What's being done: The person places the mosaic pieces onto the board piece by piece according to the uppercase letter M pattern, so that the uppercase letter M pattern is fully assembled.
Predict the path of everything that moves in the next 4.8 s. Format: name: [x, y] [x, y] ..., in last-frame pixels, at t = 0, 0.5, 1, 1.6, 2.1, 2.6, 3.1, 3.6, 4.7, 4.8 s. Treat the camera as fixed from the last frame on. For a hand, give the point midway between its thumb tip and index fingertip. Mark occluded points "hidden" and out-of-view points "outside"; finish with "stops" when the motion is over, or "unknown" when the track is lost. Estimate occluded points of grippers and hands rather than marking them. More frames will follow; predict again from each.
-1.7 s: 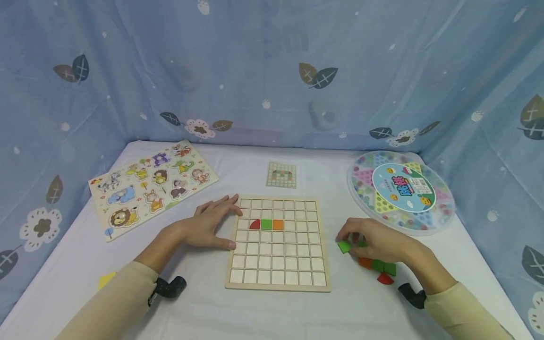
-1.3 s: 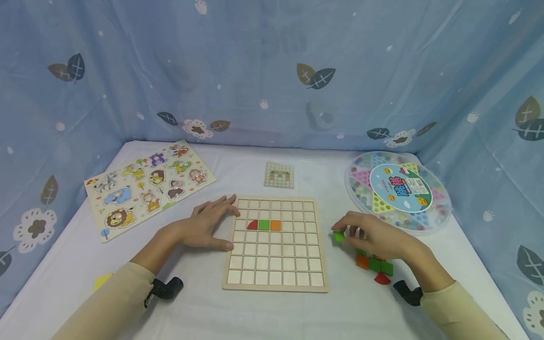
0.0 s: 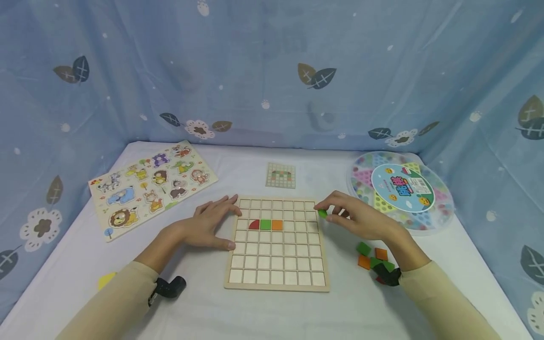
green square tile: [322, 214] [312, 212] [301, 215] [292, 219] [288, 224] stops
right hand: [325, 217] [313, 213] [301, 216] [292, 221] [287, 224] [287, 225] [288, 226] [300, 225] [339, 234] [342, 236]

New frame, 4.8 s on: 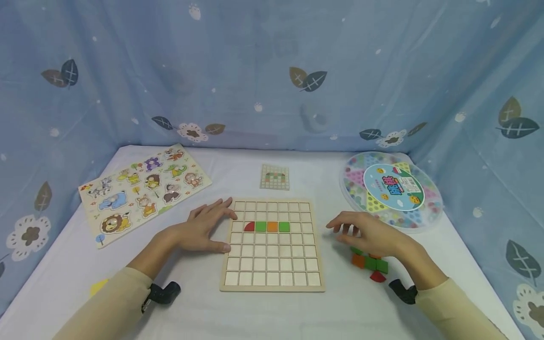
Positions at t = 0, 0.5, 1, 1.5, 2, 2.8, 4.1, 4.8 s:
red quarter-circle tile: [377, 277] [377, 277] [377, 277] [375, 276] [374, 273] [365, 247] [337, 244] [336, 244]
right hand: [336, 236] [354, 246] [362, 261] [372, 273] [378, 280] [365, 250] [350, 241] [335, 246]

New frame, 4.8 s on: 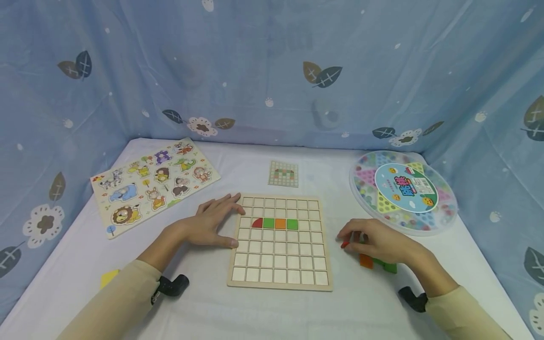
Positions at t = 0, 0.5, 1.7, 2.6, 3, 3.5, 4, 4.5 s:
red quarter-circle tile: [345, 245] [343, 239] [321, 224] [308, 225] [306, 222] stops
right hand: [344, 247] [343, 239] [320, 229] [306, 226] [304, 225] [307, 224] [304, 227] [306, 230]

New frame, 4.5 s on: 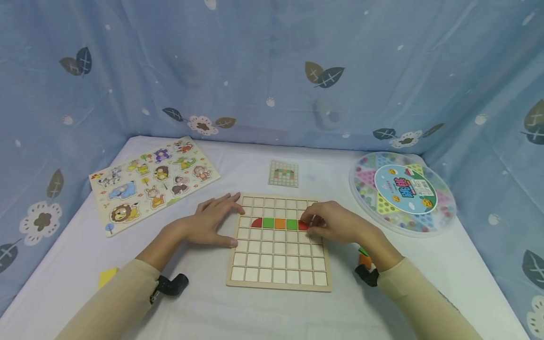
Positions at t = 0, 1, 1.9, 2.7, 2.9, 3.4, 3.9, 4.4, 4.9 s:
green square tile: [363, 251] [363, 251] [363, 251] [364, 246] [364, 245] [357, 241] [347, 231] [328, 227] [305, 224]
right hand: [306, 231] [346, 237] [363, 248] [365, 247] [365, 247] [359, 242] [349, 233] [330, 229] [308, 226]

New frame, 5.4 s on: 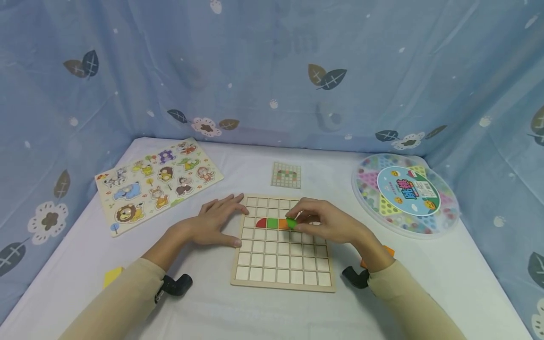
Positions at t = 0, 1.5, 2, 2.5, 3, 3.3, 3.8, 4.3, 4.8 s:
green square tile: [292, 224] [260, 231] stops
right hand: [293, 226] [257, 234] [257, 234] [258, 235] [261, 232] [273, 229] [311, 229] [336, 234] [351, 249]

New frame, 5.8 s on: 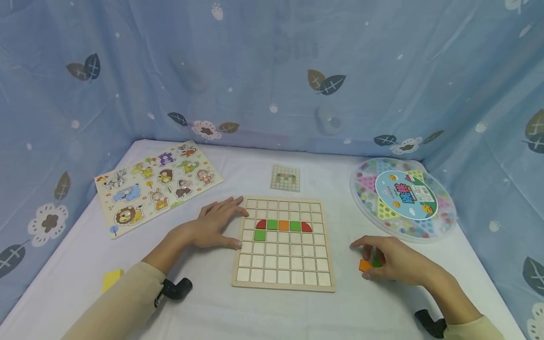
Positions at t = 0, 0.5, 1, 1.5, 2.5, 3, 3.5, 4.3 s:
orange square tile: [365, 265] [363, 261] [358, 249] [341, 238] [306, 228] [285, 227] [277, 230] [261, 241]
right hand: [360, 264] [361, 261] [360, 251] [341, 241] [304, 230] [285, 231] [276, 235] [258, 244]

